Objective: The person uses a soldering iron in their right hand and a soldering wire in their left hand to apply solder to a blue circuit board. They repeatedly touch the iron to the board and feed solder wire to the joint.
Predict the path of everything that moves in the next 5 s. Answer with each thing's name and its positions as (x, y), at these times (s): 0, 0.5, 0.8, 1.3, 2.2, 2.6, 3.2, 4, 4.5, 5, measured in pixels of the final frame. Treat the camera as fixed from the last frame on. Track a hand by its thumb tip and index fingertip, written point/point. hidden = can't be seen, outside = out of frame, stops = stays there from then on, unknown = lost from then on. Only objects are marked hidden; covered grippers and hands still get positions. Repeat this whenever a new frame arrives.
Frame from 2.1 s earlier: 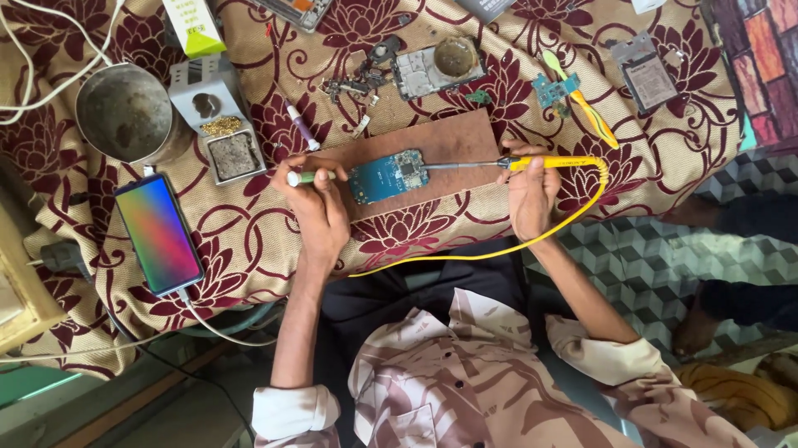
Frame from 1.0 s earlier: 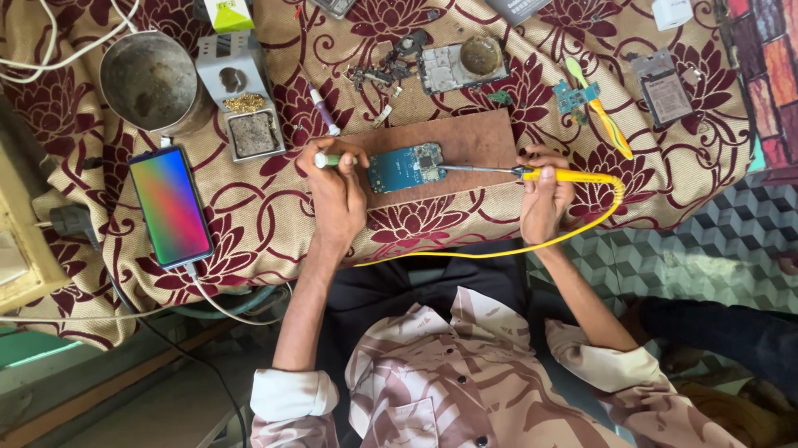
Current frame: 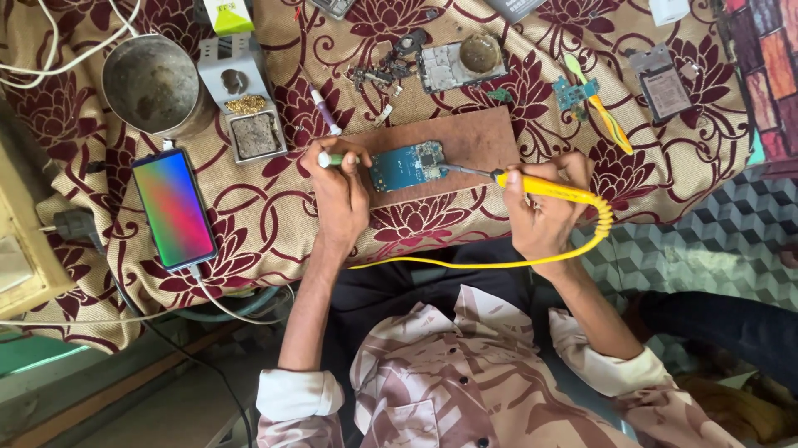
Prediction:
yellow soldering iron: (517, 182) (497, 167) (493, 157) (554, 160) (539, 169) (539, 171) (538, 169) (535, 178) (517, 169) (511, 151)
right hand: (509, 172)/(516, 174) (473, 154)/(491, 167) (469, 153)/(485, 158) (564, 165)/(559, 148) (556, 164)/(545, 162) (562, 165)/(556, 158) (565, 164)/(548, 163) (552, 168)/(544, 169) (512, 158)/(518, 164) (493, 134)/(506, 156)

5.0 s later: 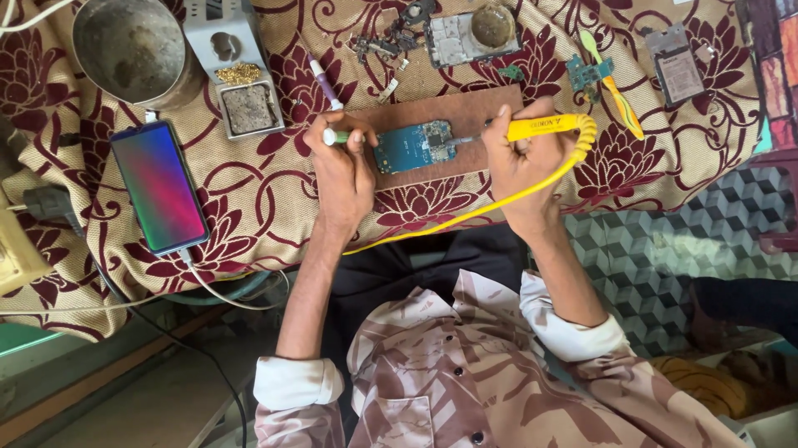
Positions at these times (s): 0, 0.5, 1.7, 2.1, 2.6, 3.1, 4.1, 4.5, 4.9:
yellow soldering iron: (514, 129) (531, 143) (525, 144) (506, 122) (508, 82) (552, 127) (535, 40) (547, 83) (525, 101)
green screwdriver with white cap: (344, 137) (345, 135) (341, 133) (344, 132) (349, 120) (340, 113) (331, 102) (324, 100) (322, 96)
left hand: (354, 132)/(338, 114) (355, 130)/(340, 111) (350, 126)/(336, 108) (355, 128)/(337, 111) (359, 114)/(343, 98) (346, 106)/(337, 92) (337, 95)/(330, 84) (328, 93)/(323, 81) (329, 91)/(317, 75)
right hand: (496, 111)/(509, 135) (531, 129)/(537, 143) (526, 131)/(532, 146) (487, 103)/(504, 126) (486, 70)/(515, 51) (555, 127)/(564, 125) (526, 28)/(533, 26) (560, 86)/(557, 71) (551, 90)/(526, 82)

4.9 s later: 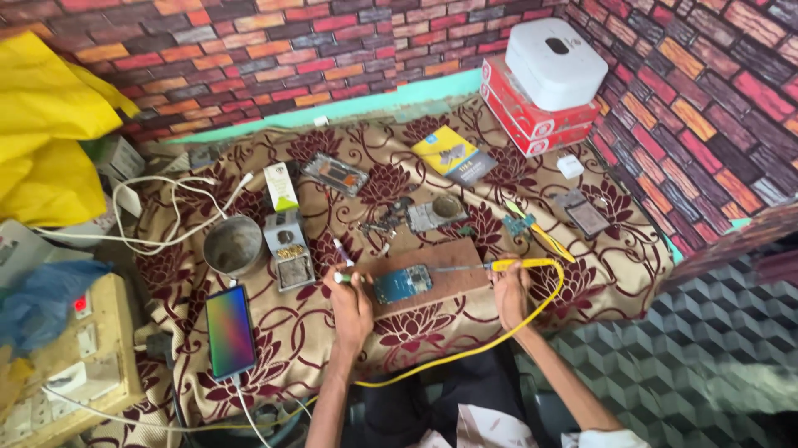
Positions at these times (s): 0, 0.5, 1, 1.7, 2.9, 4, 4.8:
yellow soldering iron: (501, 265) (505, 278) (514, 277) (511, 291) (517, 287) (514, 289) (512, 292)
green screwdriver with white cap: (349, 279) (355, 290) (354, 297) (354, 307) stops
left hand: (354, 275)/(346, 265) (357, 283)/(358, 280) (359, 292)/(353, 284) (363, 304)/(350, 292) stops
right hand: (518, 255)/(499, 252) (523, 270)/(504, 266) (532, 267)/(512, 267) (525, 284)/(511, 286) (535, 279)/(523, 286) (532, 281)/(519, 283) (529, 282)/(521, 286)

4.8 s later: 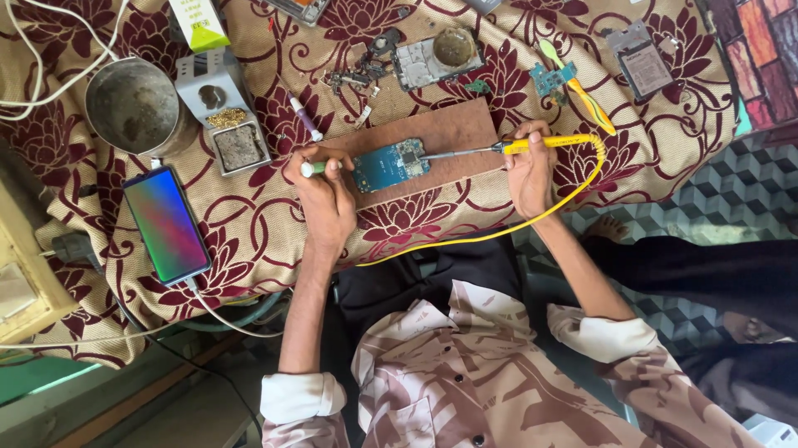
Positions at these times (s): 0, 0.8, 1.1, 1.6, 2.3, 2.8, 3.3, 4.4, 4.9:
yellow soldering iron: (515, 147) (513, 148) (512, 149) (510, 145) (509, 150) (509, 154) (508, 154) (538, 135) (522, 125)
green screwdriver with white cap: (322, 168) (323, 168) (322, 171) (322, 165) (319, 168) (321, 169) (325, 169) (325, 159) (335, 158)
left hand: (331, 161)/(316, 147) (333, 162)/(316, 147) (332, 164)/(316, 147) (331, 158)/(316, 142) (328, 166)/(316, 149) (331, 163)/(318, 145) (334, 161)/(319, 149) (333, 153)/(324, 140) (342, 149)/(328, 140)
right hand: (539, 134)/(527, 139) (534, 135)/(525, 141) (536, 138)/(525, 140) (533, 133)/(522, 138) (530, 138)/(517, 143) (531, 142)/(519, 145) (529, 143)/(517, 145) (583, 130)/(541, 126) (561, 112)/(527, 115)

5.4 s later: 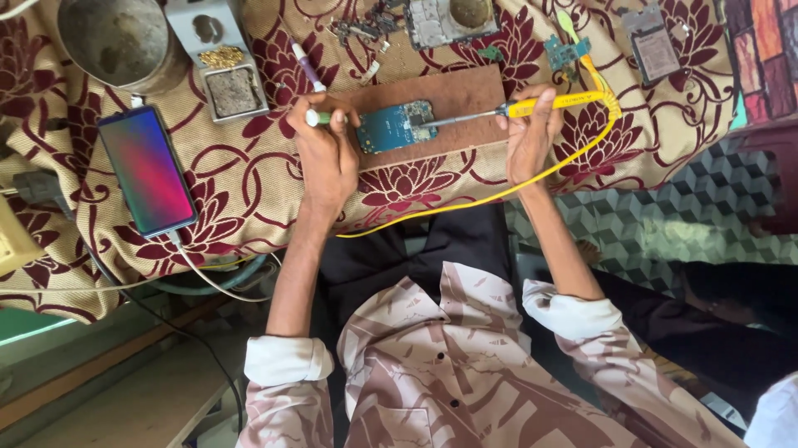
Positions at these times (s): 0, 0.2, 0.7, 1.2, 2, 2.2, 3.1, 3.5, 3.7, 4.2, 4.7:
yellow soldering iron: (520, 108) (521, 108) (515, 105) (512, 90) (513, 86) (514, 84) (485, 95) (480, 103) (483, 119) (489, 128) (500, 117)
green screwdriver with white cap: (328, 118) (327, 116) (328, 112) (332, 108) (336, 106) (336, 105) (336, 104) (338, 114) (339, 121) stops
left hand: (335, 109)/(322, 95) (336, 108)/(321, 95) (336, 106)/(322, 90) (340, 100)/(329, 86) (344, 98)/(330, 82) (344, 98)/(330, 82) (344, 97)/(334, 83) (346, 108)/(336, 96) (346, 114)/(338, 105) stops
right hand: (555, 95)/(526, 99) (555, 93)/(526, 100) (541, 84)/(518, 98) (537, 68)/(514, 85) (534, 66)/(511, 82) (535, 64)/(514, 79) (472, 78)/(491, 100) (453, 86)/(473, 116) (461, 100)/(480, 130) (482, 107)/(496, 137) (496, 103)/(504, 121)

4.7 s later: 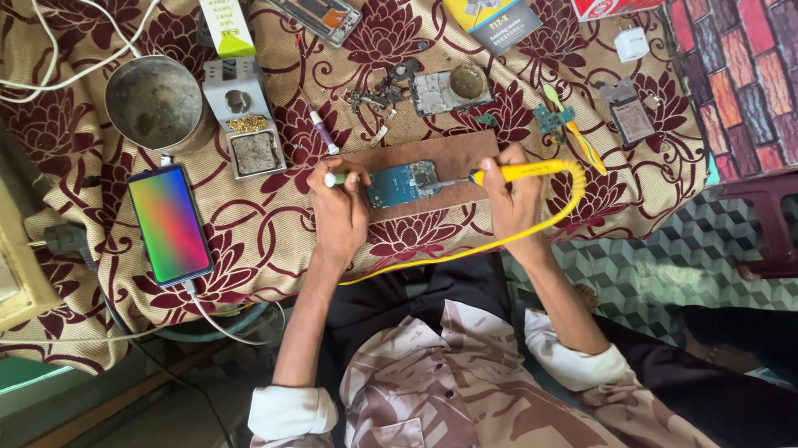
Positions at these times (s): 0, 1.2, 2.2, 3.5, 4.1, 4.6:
yellow soldering iron: (493, 174) (556, 130) (545, 103) (506, 181) stops
green screwdriver with white cap: (343, 179) (334, 178) (336, 178) (327, 183) stops
left hand: (353, 173)/(340, 164) (344, 172)/(331, 161) (345, 171)/(334, 162) (336, 178)/(323, 163) stops
right hand: (488, 162)/(496, 177) (582, 124)/(553, 147) (560, 97)/(541, 104) (523, 173)/(506, 172) (523, 172)/(509, 176) (519, 175)/(511, 181)

